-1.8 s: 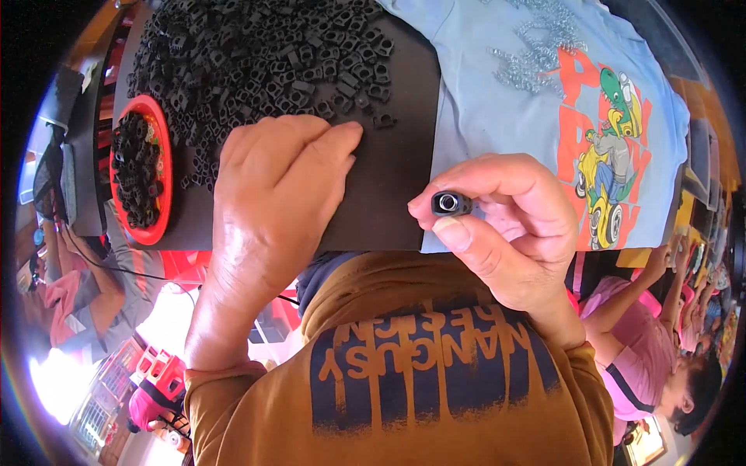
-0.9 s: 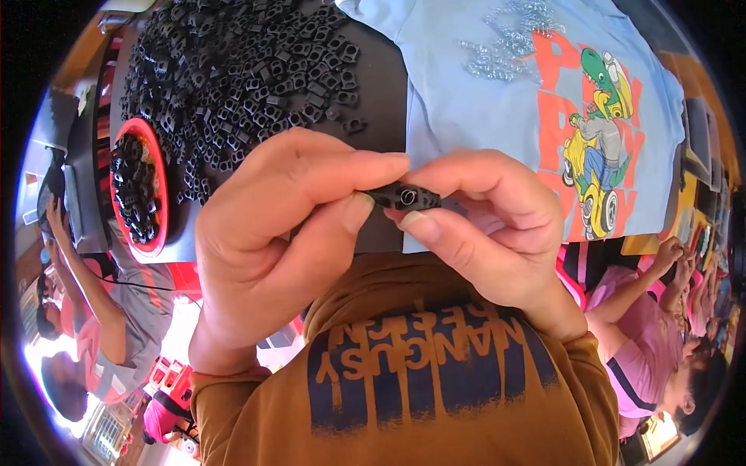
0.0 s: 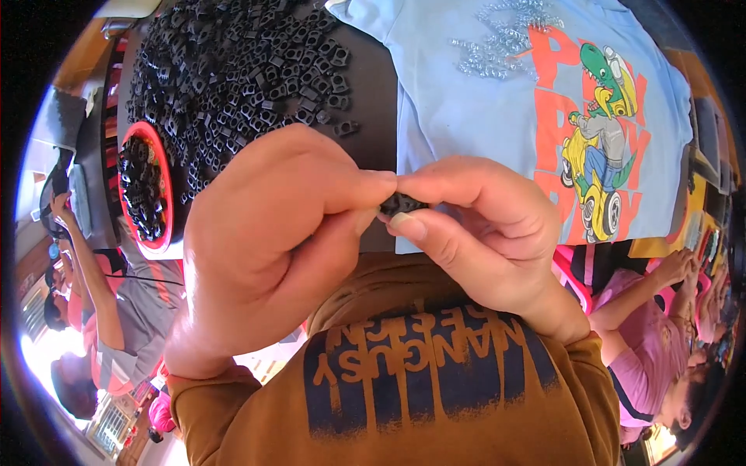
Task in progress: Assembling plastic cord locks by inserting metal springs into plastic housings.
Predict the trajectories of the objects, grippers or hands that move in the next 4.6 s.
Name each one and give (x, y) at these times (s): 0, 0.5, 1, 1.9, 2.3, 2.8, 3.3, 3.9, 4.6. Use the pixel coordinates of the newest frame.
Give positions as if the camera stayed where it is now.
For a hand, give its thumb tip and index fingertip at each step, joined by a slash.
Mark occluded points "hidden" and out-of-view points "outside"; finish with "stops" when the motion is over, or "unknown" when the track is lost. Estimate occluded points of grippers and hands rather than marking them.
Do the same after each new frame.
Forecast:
black plastic cord lock housing: (407, 205) (402, 200) (384, 216) (395, 231) (396, 257) (414, 250) (421, 241) (425, 242) hidden
black plastic cord lock plunger: (387, 206) (374, 187) (364, 211) (369, 226) (380, 249) (403, 255) (410, 251) (416, 250) hidden
left hand: (351, 216)/(372, 195) (359, 198)/(359, 169) (329, 227)/(336, 209) (348, 232)/(348, 213) (346, 267)/(351, 251) (380, 263)/(408, 222) (400, 253)/(408, 189) (398, 229)/(410, 190) unknown
right hand: (407, 224)/(401, 197) (400, 217)/(401, 191) (390, 234)/(389, 208) (404, 248)/(387, 219) (401, 271)/(397, 245) (413, 271)/(409, 241) (465, 263)/(439, 230) (483, 262)/(460, 240) (450, 200)/(444, 181)

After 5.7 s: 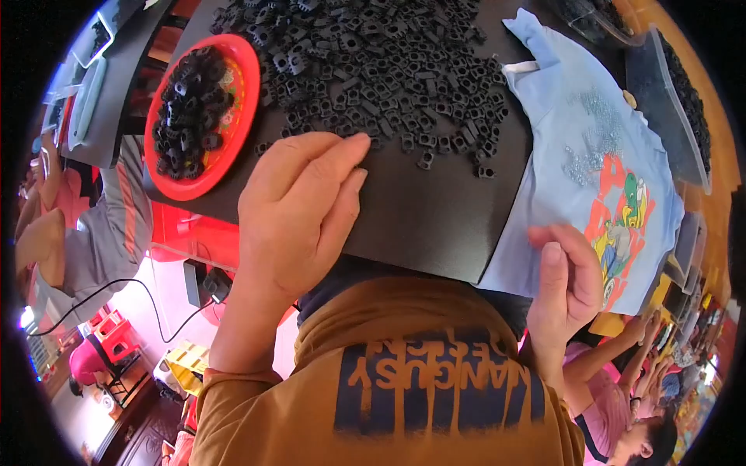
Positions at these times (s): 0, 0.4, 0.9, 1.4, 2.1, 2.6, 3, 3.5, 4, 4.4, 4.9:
black plastic cord lock housing: hidden hidden hidden (553, 231) (590, 250) (580, 249) (576, 250) (567, 257) (563, 269) (558, 272) (561, 265)
small metal coil spring: hidden hidden hidden hidden hidden (555, 150) (575, 204) (578, 258) (572, 260) (568, 262) (563, 264)
left hand: (346, 173)/(356, 143) (287, 64)/(285, 43) (290, 62)/(291, 44) (538, 241)/(559, 208) (546, 139)/(559, 134) (543, 148)/(554, 145) (558, 202)/(564, 195) (565, 262)/(563, 245) (533, 263)/(547, 260) (516, 292)/(538, 257) (403, 181)/(416, 157)
right hand: (547, 245)/(549, 232) (545, 246)/(548, 234) (531, 246)/(542, 234) (552, 270)/(578, 227) (573, 260)/(599, 237) (564, 263)/(587, 235) (561, 264)/(582, 238) (554, 273)/(575, 242) (536, 272)/(559, 248) (532, 274)/(553, 249) (534, 269)/(561, 245)

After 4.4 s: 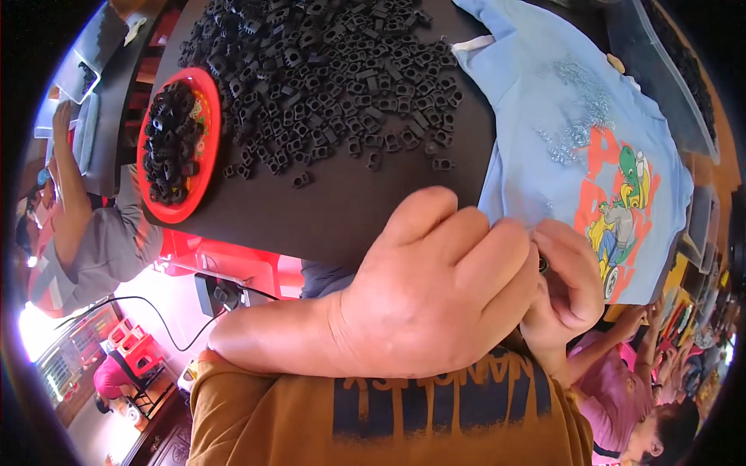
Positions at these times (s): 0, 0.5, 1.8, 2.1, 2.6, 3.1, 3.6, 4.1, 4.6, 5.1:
black plastic cord lock housing: (542, 264) (543, 257) (535, 260) (533, 258) (540, 254) (547, 249) (539, 255) hidden hidden hidden
small metal coil spring: (549, 254) (546, 256) (530, 257) (529, 256) hidden hidden hidden hidden hidden hidden
black plastic cord lock plunger: hidden (378, 164) (529, 243) (533, 248) (535, 245) hidden hidden hidden hidden hidden
left hand: (493, 289)/(511, 251) (360, 182)/(365, 157) (516, 251)/(522, 229) (527, 256)/(525, 233) (508, 242)/(535, 225) (488, 246)/(562, 216) (514, 258)/(553, 228) outside (371, 85)/(384, 54) (376, 201)/(383, 160)
right hand: (514, 268)/(534, 239) (514, 262)/(540, 234) (514, 272)/(539, 250) (514, 273)/(540, 248) (523, 265)/(541, 249) (533, 270)/(549, 244) (535, 271)/(539, 252) (534, 260)/(532, 241) (530, 260)/(534, 237) (526, 250)/(528, 229)

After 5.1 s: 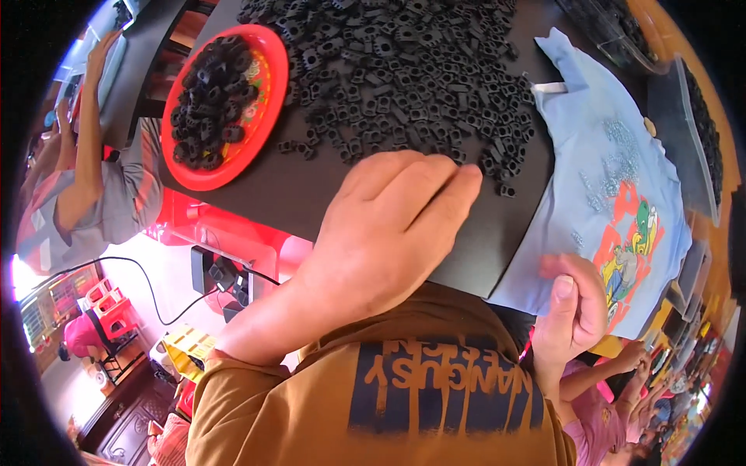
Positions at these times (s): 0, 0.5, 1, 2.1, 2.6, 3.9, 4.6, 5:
small metal coil spring: (579, 240) (579, 240) (579, 240) (579, 240) (598, 278) (604, 286) (616, 276) (593, 283)
small metal coil spring: (596, 257) (596, 257) (596, 257) (596, 257) (599, 295) hidden hidden hidden
left hand: (441, 212)/(465, 177) (313, 125)/(309, 99) (355, 145)/(357, 108) (556, 236)/(575, 227) (584, 268)/(598, 267) (575, 294)/(610, 296) (591, 262)/(619, 246) (571, 275)/(594, 271)
right hand: (559, 278)/(562, 261) (559, 272)/(561, 255) (555, 278)/(560, 262) (584, 309)/(611, 283) (579, 305)/(601, 280) (607, 292)/(606, 290) (621, 292)/(614, 276) (614, 297)/(597, 261)

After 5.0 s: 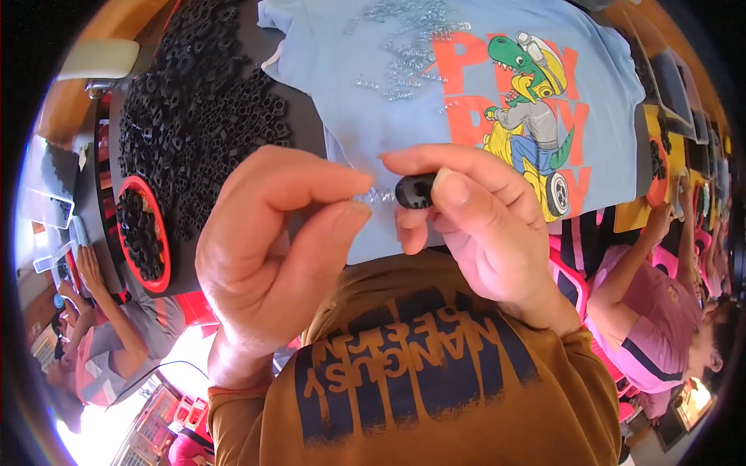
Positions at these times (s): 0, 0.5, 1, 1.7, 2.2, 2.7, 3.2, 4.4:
black plastic cord lock housing: (416, 191) (383, 222) (369, 213) (382, 222) (381, 222) (353, 224) (363, 226) (359, 225)
small metal coil spring: (377, 196) (360, 224) (372, 223) (385, 221) (384, 220) (350, 224) (365, 226) (357, 226)
black plastic cord lock housing: hidden hidden hidden hidden (137, 214) (231, 208) (265, 238) (275, 217)
left hand: (334, 210)/(351, 188) (336, 233)/(345, 219) (340, 257)/(312, 201) (148, 254)/(140, 243) (144, 218)/(138, 206) (228, 209)/(231, 175) (292, 237)/(283, 212) (219, 239)/(221, 216)
right hand: (440, 187)/(394, 161) (391, 246)/(371, 202) (373, 236)/(366, 199) (383, 240)/(379, 210) (383, 240)/(377, 211) (361, 247)/(347, 217) (366, 249)/(359, 217) (363, 248)/(349, 217)

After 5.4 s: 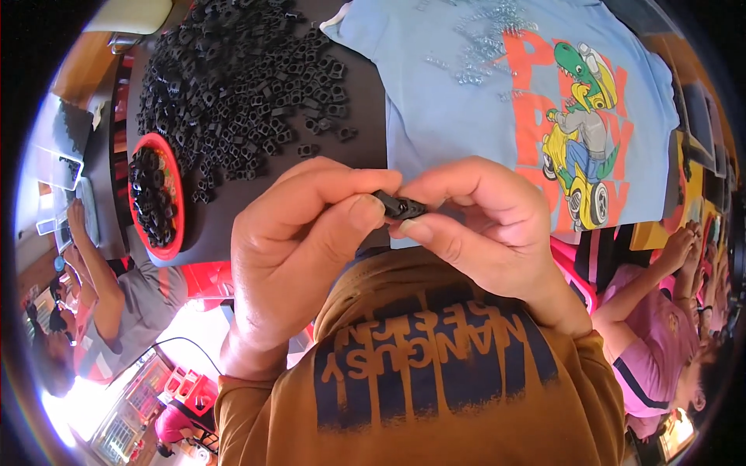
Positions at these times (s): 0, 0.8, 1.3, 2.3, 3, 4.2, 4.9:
black plastic cord lock housing: (409, 209) (436, 201) (430, 191) hidden hidden hidden hidden
black plastic cord lock housing: (319, 188) (319, 188) (319, 188) (319, 188) (319, 188) (498, 187) (517, 174)
small metal coil spring: (436, 62) (436, 62) (436, 62) (436, 62) hidden (443, 54) (504, 151)
left hand: (371, 209)/(387, 183) (391, 214)/(417, 161) (420, 194)/(420, 147) (252, 151)/(253, 121) (276, 188)/(263, 173) (422, 69)/(420, 52) (464, 162)/(459, 159)
right hand: (410, 228)/(406, 199) (434, 217)/(425, 197) (444, 199)/(423, 189) (419, 219)/(408, 194) (386, 215)/(373, 179) (478, 206)/(478, 163) (492, 195)/(521, 162)

